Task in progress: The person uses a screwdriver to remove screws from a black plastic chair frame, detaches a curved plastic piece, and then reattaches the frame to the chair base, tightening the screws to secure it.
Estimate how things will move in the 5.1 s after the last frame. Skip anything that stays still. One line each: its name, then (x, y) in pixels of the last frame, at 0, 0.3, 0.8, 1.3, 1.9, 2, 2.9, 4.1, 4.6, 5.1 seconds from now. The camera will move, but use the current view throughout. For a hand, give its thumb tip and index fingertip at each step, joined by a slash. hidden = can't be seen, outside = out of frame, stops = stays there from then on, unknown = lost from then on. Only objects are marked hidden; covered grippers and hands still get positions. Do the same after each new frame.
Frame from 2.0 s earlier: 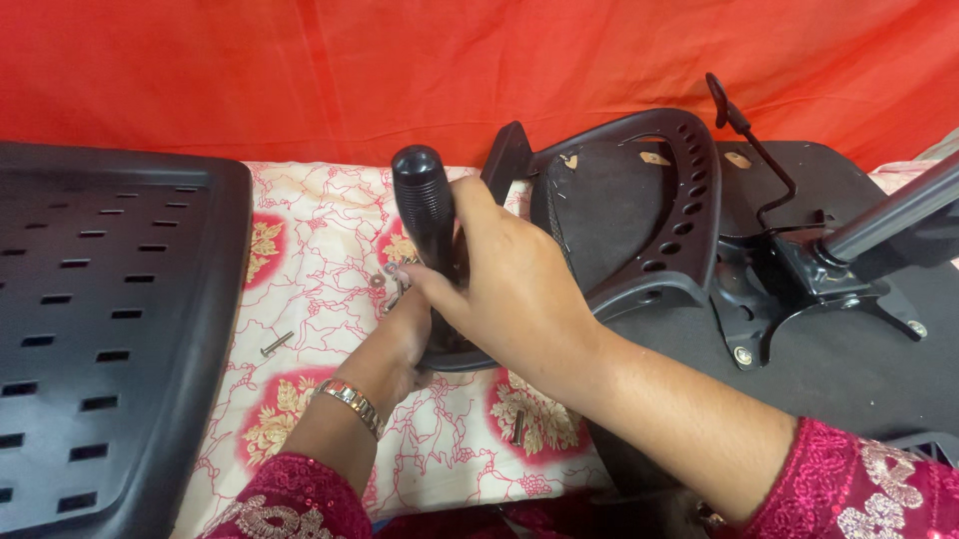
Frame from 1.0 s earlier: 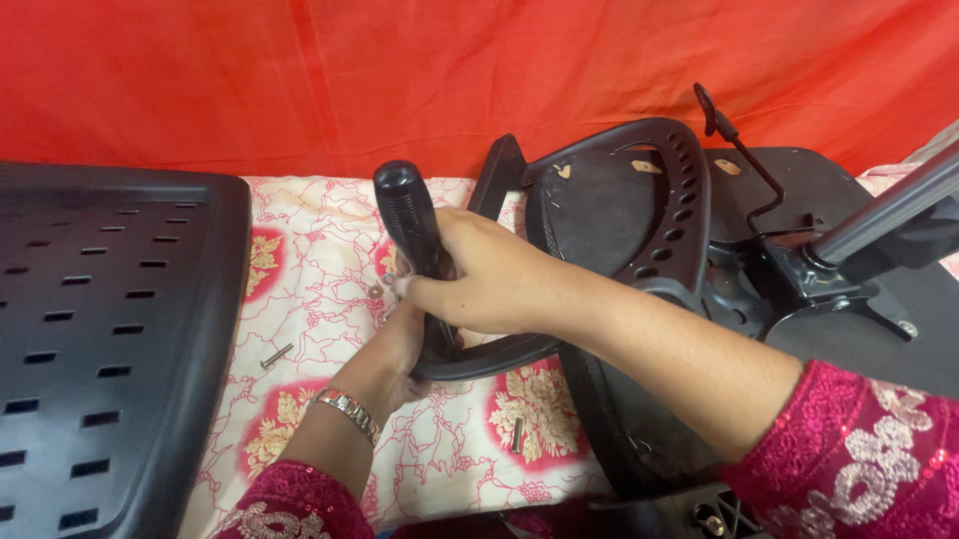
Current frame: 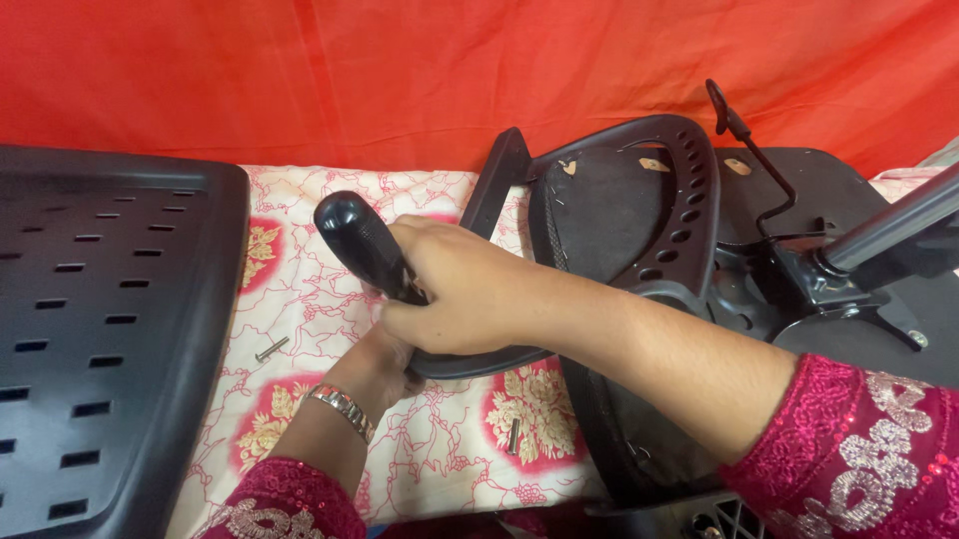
black-handled screwdriver: (378, 262) (356, 271) (412, 241) (434, 246) (416, 244) (426, 249) (395, 270) (459, 262) (438, 326) (436, 330)
black plastic armrest frame: (592, 252) (594, 249) (591, 242) (595, 241) (595, 246) (595, 246) (588, 248) (585, 234) (574, 249) (576, 248)
left hand: (439, 291)/(446, 314) (438, 304)/(444, 318) (415, 269)/(455, 305) (416, 282)/(448, 307) (428, 281)/(461, 298) (402, 275)/(458, 312) (437, 291)/(445, 298) (419, 270)/(449, 308) (427, 268)/(434, 316) (431, 268)/(439, 316)
right hand: (383, 314)/(384, 274) (391, 329)/(368, 288) (415, 292)/(382, 254) (415, 300)/(415, 267) (420, 301)/(398, 253) (427, 310)/(408, 281) (414, 325)/(388, 267) (455, 295)/(445, 269) (457, 343)/(457, 331) (457, 357)/(453, 337)

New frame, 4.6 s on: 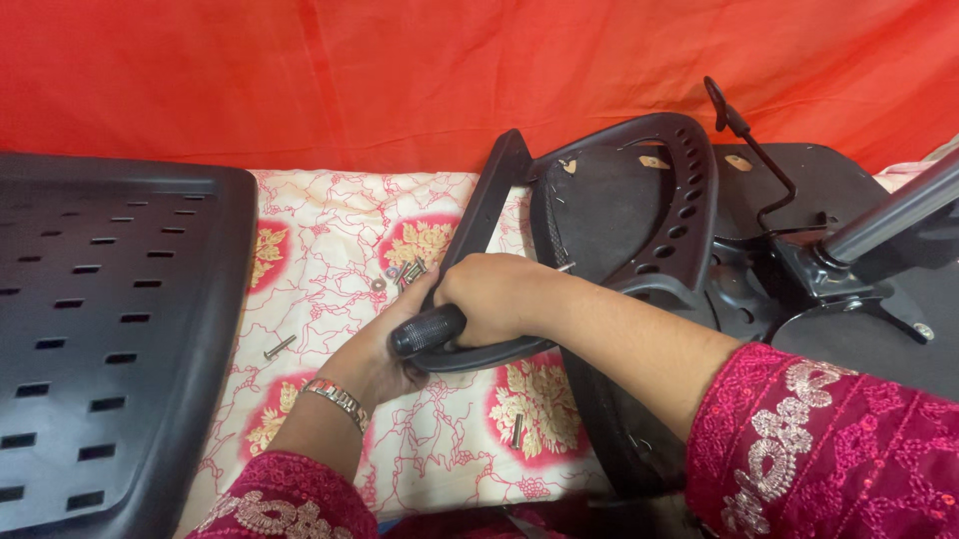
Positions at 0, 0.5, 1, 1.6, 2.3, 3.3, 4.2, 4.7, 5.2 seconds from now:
black-handled screwdriver: (442, 325) (438, 328) (437, 328) (498, 228) (480, 251) (652, 218) (803, 221) (819, 243) (832, 253)
black plastic armrest frame: (577, 247) (579, 246) (577, 245) (568, 266) (563, 267) (564, 258) (576, 251) (587, 249) (586, 252)
left hand: (432, 268)/(439, 315) (435, 268)/(444, 315) (436, 267)/(448, 311) (429, 268)/(459, 304) (420, 266)/(451, 295) (452, 261)/(438, 266) (584, 342)/(566, 310) stops
right hand: (461, 341)/(461, 330) (461, 355)/(457, 335) (452, 354)/(454, 334) (505, 266)/(499, 249) (502, 276)/(487, 262) (617, 254)/(648, 216) (715, 224)/(760, 208) (698, 249)/(744, 216) (701, 256)/(734, 229)

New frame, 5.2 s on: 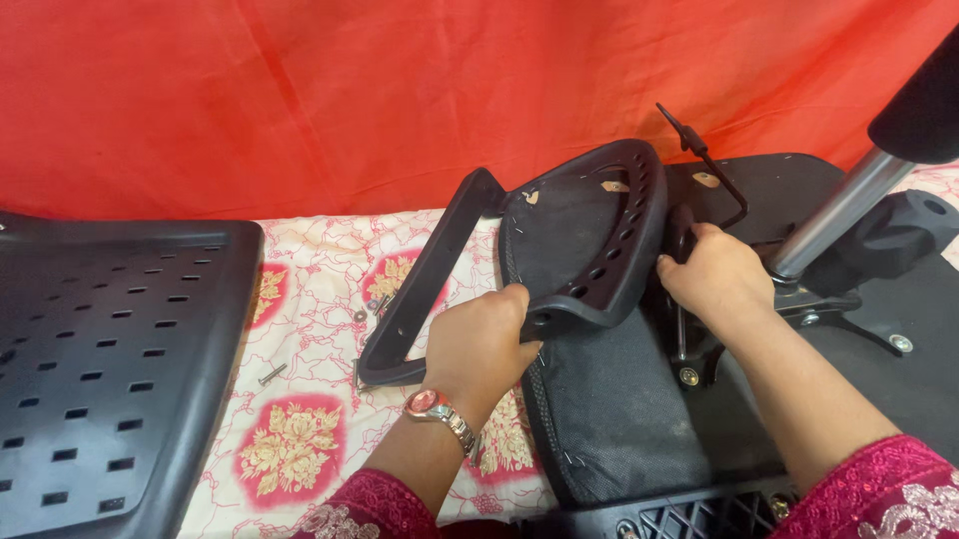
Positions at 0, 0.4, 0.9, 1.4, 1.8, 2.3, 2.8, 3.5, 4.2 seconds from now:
black-handled screwdriver: (682, 252) (661, 251) (666, 279) stops
black plastic armrest frame: (527, 266) (516, 257) (514, 249) (540, 203) (498, 222) (517, 297) stops
curved grey trim strip: hidden hidden hidden hidden (497, 173) (472, 196) (496, 193) (483, 185) (470, 218)
left hand: (536, 349)/(512, 325) (523, 335)/(499, 311) (506, 330)/(484, 301) (472, 311)/(432, 286) (417, 248)/(428, 230) (423, 300)/(463, 309) (439, 305)/(468, 309) stops
right hand: (663, 262)/(698, 233) (655, 249)/(659, 242) (650, 209)/(629, 219) (683, 172)/(636, 185) (609, 209)/(634, 198) (658, 210)/(693, 182) (722, 133)/(734, 137) (732, 73)/(669, 82) (438, 240)/(450, 259)

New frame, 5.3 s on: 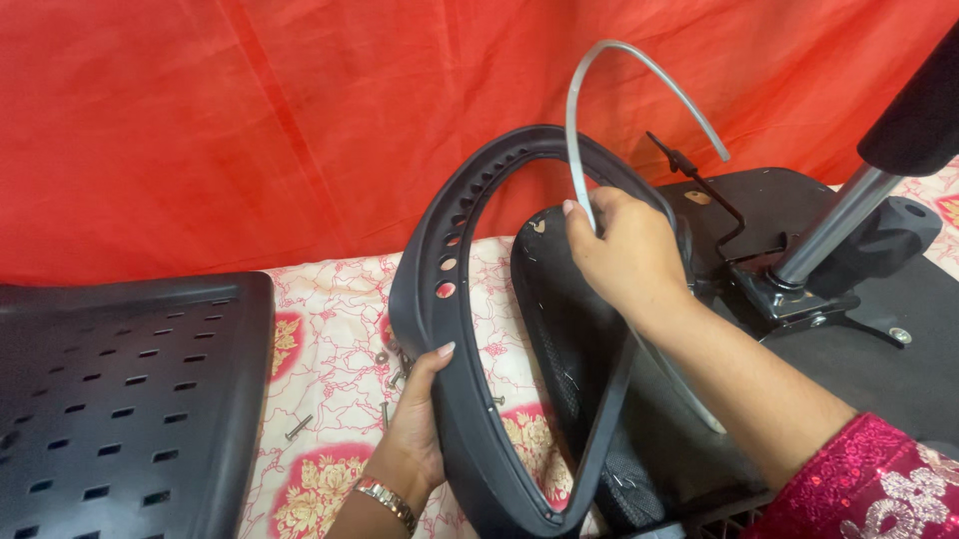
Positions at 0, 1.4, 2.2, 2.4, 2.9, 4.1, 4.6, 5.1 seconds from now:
black-handled screwdriver: (683, 284) (683, 284) (683, 284) (683, 284) (683, 284) (670, 247) (712, 272) (861, 315)
black plastic armrest frame: (532, 329) (394, 375) (399, 382) (398, 382) (391, 388) stops
curved grey trim strip: (589, 217) (511, 288) (498, 298) (487, 298) (334, 320) (298, 384) stops
left hand: (449, 345)/(475, 354) (304, 404)/(334, 398) (308, 386)/(290, 438) (309, 381)/(292, 430) (353, 312)/(361, 310) (443, 329)/(427, 310) (692, 470)/(654, 414) outside/(706, 452)
right hand: (570, 206)/(584, 213) (501, 295)/(509, 305) (484, 307)/(495, 302) (477, 318)/(485, 312) (397, 397)/(394, 377) (658, 274)/(681, 258) (717, 265)/(703, 249) (792, 274)/(779, 282)

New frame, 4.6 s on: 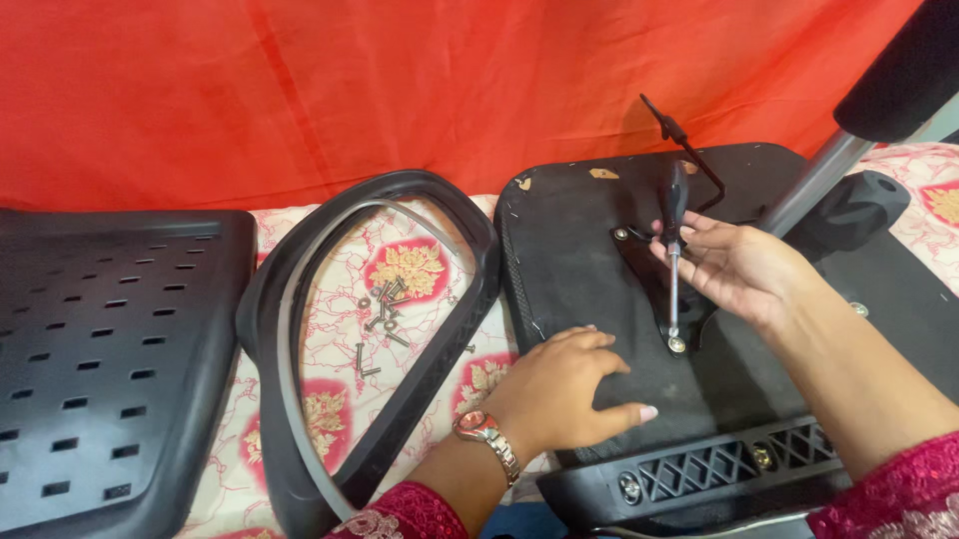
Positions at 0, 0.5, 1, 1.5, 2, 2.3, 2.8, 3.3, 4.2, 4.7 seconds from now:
black-handled screwdriver: (674, 232) (784, 266) (816, 305) (820, 372) (833, 414) (842, 418) (849, 448) (774, 514) (777, 496) (760, 475)
left hand: (642, 419)/(615, 370) (665, 517)/(663, 407) (641, 515)/(626, 462) (644, 514)/(618, 484) (657, 512)/(626, 484) (654, 514)/(625, 484) (656, 510)/(626, 484) (658, 509)/(625, 479) outside/(636, 459) outside/(637, 463)
right hand: (691, 232)/(679, 216) (756, 239)/(745, 247) (804, 258)/(786, 267) (777, 311)/(764, 326) (756, 337)/(745, 351) (762, 352)/(749, 347) (759, 364)/(746, 358) (653, 468)/(675, 396) (664, 465)/(662, 403) (674, 455)/(664, 379)

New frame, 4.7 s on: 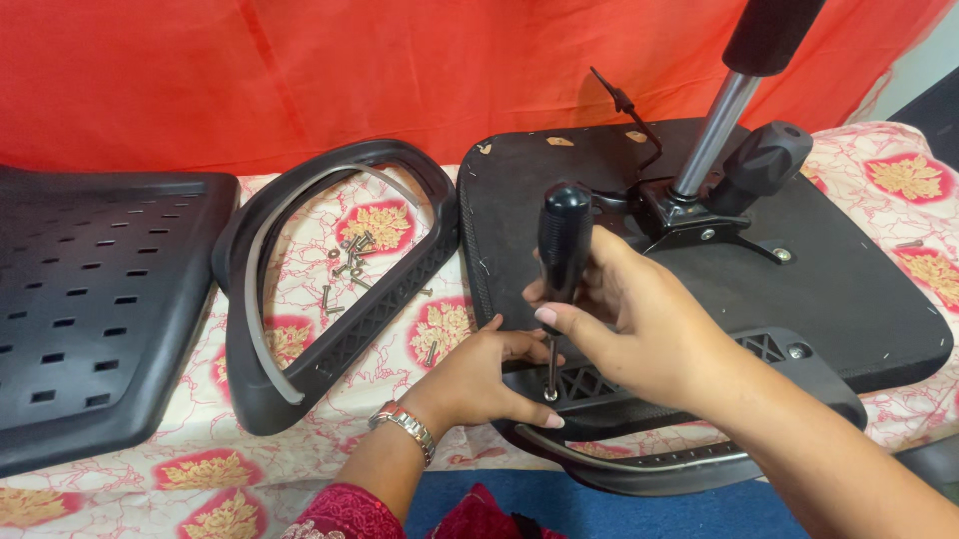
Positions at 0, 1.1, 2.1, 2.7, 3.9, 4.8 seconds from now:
black-handled screwdriver: (562, 269) (565, 292) (570, 282) (551, 278) (599, 260) (552, 263)
left hand: (551, 426)/(553, 372) (550, 411)/(541, 388) stops
right hand: (547, 316)/(546, 259) (558, 340)/(543, 281) (537, 322)/(538, 266) (539, 324)/(536, 270) (568, 275)/(578, 214) (554, 331)/(560, 309)

